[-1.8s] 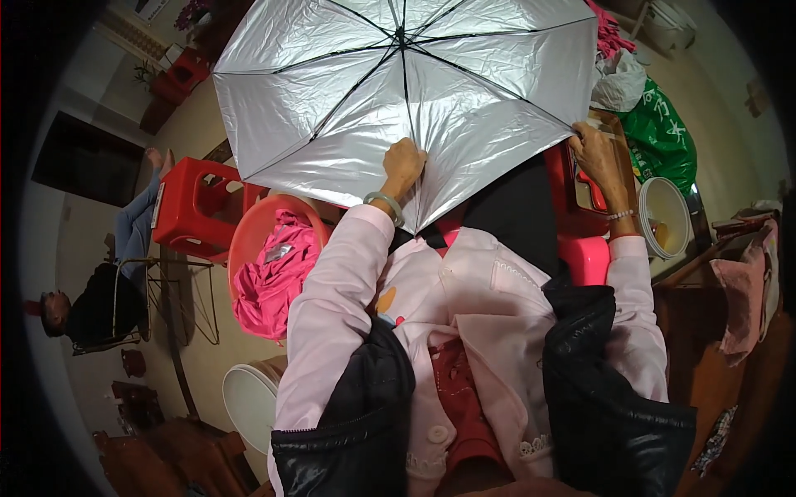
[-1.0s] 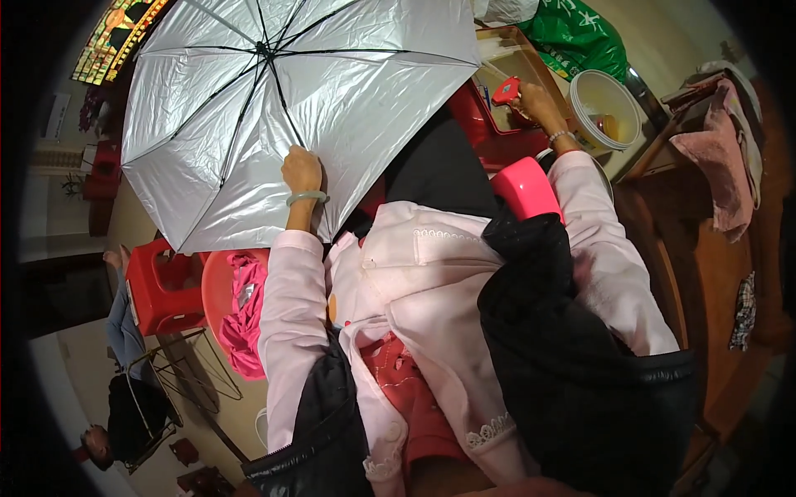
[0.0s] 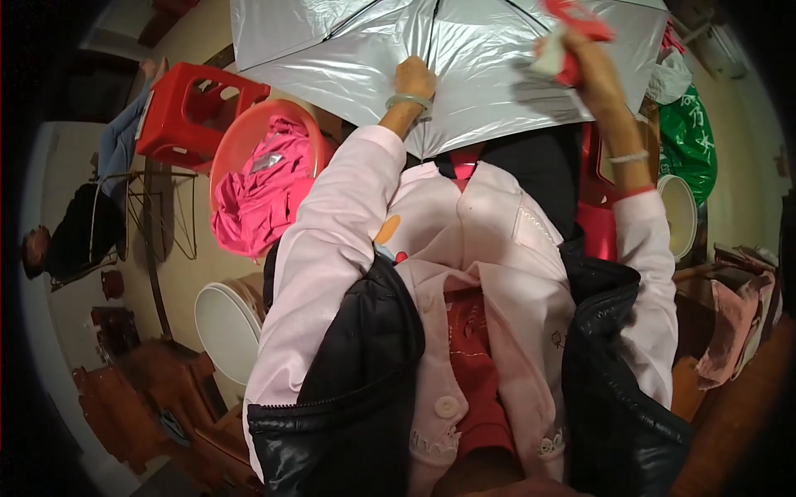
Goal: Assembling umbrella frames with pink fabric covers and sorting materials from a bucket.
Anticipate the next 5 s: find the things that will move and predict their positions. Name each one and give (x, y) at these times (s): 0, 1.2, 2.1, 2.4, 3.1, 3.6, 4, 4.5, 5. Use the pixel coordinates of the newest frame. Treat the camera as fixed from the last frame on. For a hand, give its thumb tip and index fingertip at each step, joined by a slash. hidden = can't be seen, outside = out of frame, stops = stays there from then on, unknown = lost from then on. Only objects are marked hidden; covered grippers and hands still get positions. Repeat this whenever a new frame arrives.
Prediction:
open umbrella with silver lining: (435, 43) (444, 47) (440, 50) (442, 51) (450, 30) (445, 29) (439, 32) (433, 48) (437, 50)
red tagging gun: (572, 35) (470, 89) (471, 88) (466, 87) (470, 69) (513, 47) (503, 64) (468, 81) (472, 90)
left hand: (425, 68)/(422, 71) (438, 76)/(437, 78) (440, 83)/(441, 89) (438, 87)/(441, 90) (429, 75)/(424, 81) (407, 52)/(395, 47) (434, 65)/(425, 64) (426, 78)/(431, 89) (435, 84)/(438, 94)
right hand: (579, 43)/(564, 47) (459, 92)/(452, 93) (461, 90)/(454, 93) (453, 91)/(445, 93) (458, 75)/(453, 78) (507, 59)/(506, 58) (489, 67)/(485, 68) (455, 90)/(453, 89) (462, 90)/(456, 89)

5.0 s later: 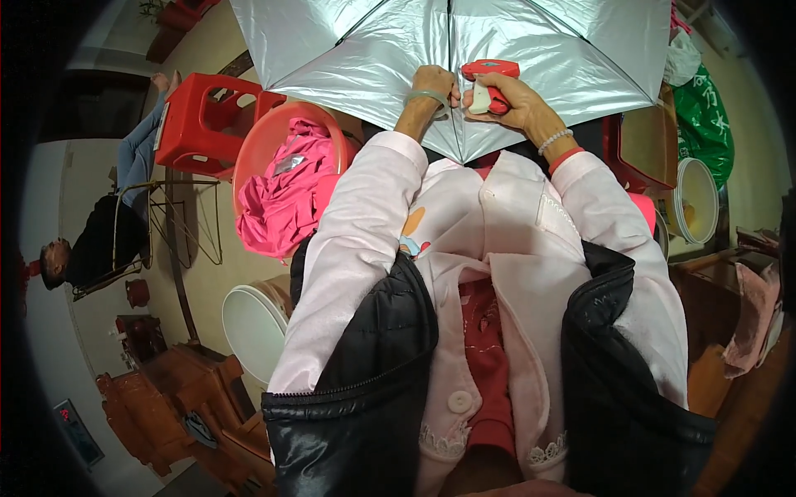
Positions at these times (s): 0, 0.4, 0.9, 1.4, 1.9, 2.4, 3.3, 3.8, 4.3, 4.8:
open umbrella with silver lining: (450, 43) (451, 45) (456, 43) (450, 24) (455, 12) (449, 38) (457, 38) (457, 40) (463, 30) (463, 33)
red tagging gun: (489, 81) (490, 81) (491, 76) (529, 19) (526, 45) (490, 63) (486, 78) (481, 77) (482, 63) (510, 40)
left hand: (452, 77)/(455, 86) (456, 76)/(459, 82) (460, 75)/(465, 82) (388, 56)/(384, 55) (483, 61)/(463, 49) (438, 63)/(441, 69) (451, 69)/(453, 77) (452, 70)/(456, 78) (439, 73)/(437, 79) (419, 48)/(409, 50)
right hand: (479, 81)/(473, 81) (481, 80)/(474, 84) (478, 84)/(475, 89) (530, 39)/(536, 41) (511, 50)/(507, 51) (478, 65)/(475, 67) (475, 71)/(466, 74) (469, 76)/(462, 79) (467, 66)/(465, 73) (500, 54)/(502, 58)

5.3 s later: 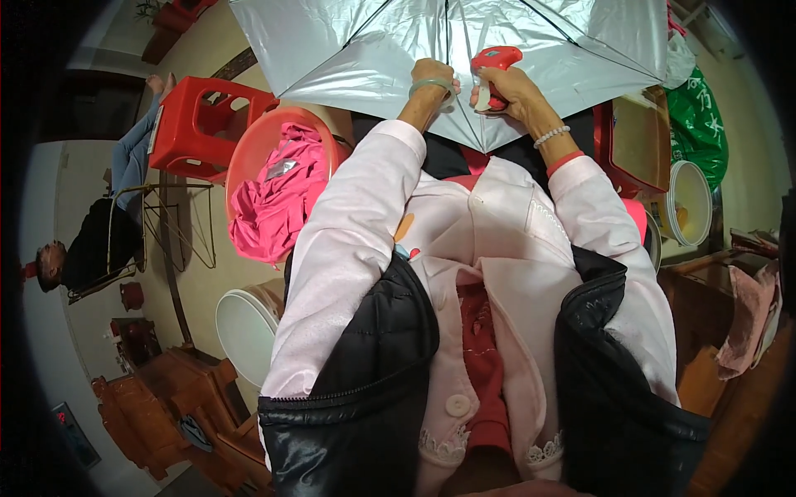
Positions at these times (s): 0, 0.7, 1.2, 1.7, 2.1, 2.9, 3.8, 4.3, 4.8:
open umbrella with silver lining: (450, 40) (436, 42) (438, 43) (439, 44) (438, 43) (440, 41) (433, 39) stops
red tagging gun: (494, 70) (486, 71) (490, 77) (489, 77) (488, 76) (481, 68) (464, 67) (452, 79) (458, 84)
left hand: (445, 68)/(447, 73) (441, 73)/(449, 82) (455, 70)/(461, 80) (452, 72)/(461, 78) (452, 70)/(460, 79) (447, 72)/(451, 83) (409, 66)/(405, 68) (418, 74)/(420, 85) (424, 75)/(429, 85)
right hand: (472, 73)/(470, 76) (472, 74)/(469, 78) (481, 77)/(475, 79) (478, 78)/(470, 82) (479, 78)/(472, 81) (472, 77)/(468, 79) (450, 72)/(449, 76) (436, 84)/(432, 86) (446, 79)/(437, 83)

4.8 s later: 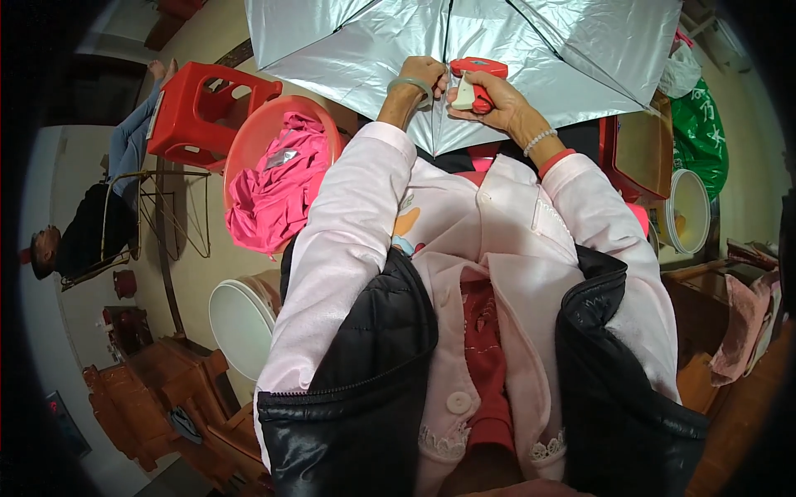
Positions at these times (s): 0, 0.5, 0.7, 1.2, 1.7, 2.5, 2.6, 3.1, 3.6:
red tagging gun: (476, 80) (476, 79) (476, 78) (473, 79) (467, 73) (500, 55) (486, 63) (481, 75) (484, 77)
left hand: (443, 68)/(446, 78) (441, 68)/(445, 76) (440, 68)/(444, 76) (443, 70)/(446, 78) (433, 70)/(436, 79) (430, 55)/(417, 56) (427, 57)/(418, 60) (442, 69)/(448, 79) (449, 68)/(454, 77)
right hand: (466, 73)/(456, 77) (468, 73)/(458, 76) (468, 73)/(458, 77) (462, 77)/(455, 81) (455, 74)/(455, 82) (487, 55)/(482, 58) (474, 62)/(470, 65) (468, 74)/(463, 77) (474, 73)/(464, 77)

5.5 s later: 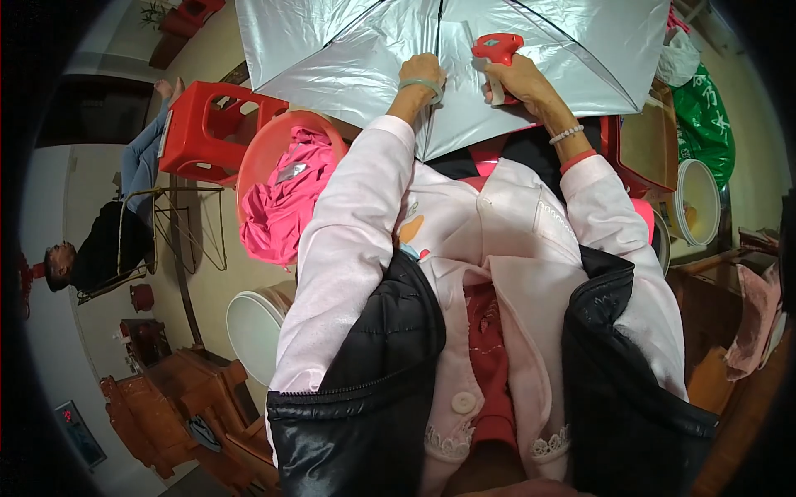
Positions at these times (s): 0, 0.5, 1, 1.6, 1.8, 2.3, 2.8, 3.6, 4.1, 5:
open umbrella with silver lining: (450, 43) (450, 48) (451, 50) (452, 50) (447, 51) (450, 52) (443, 44) (451, 36) (436, 50) (442, 54)
red tagging gun: (498, 57) (484, 77) (477, 86) (480, 87) (479, 90) (478, 91) (470, 84) (524, 42) (511, 53) (477, 85)
left hand: (442, 71)/(431, 68) (443, 78)/(444, 83) (442, 83)/(443, 89) (447, 87)/(444, 96) (447, 87)/(449, 98) (450, 84)/(453, 92) (443, 89)/(441, 94) (447, 67)/(434, 69) (417, 66)/(413, 68) (445, 92)/(444, 99)
right hand: (487, 69)/(487, 75) (469, 81)/(469, 85) (461, 93)/(460, 94) (466, 90)/(462, 91) (467, 87)/(460, 90) (465, 90)/(460, 94) (458, 85)/(455, 88) (514, 54)/(511, 59) (498, 62)/(498, 67) (464, 89)/(460, 93)

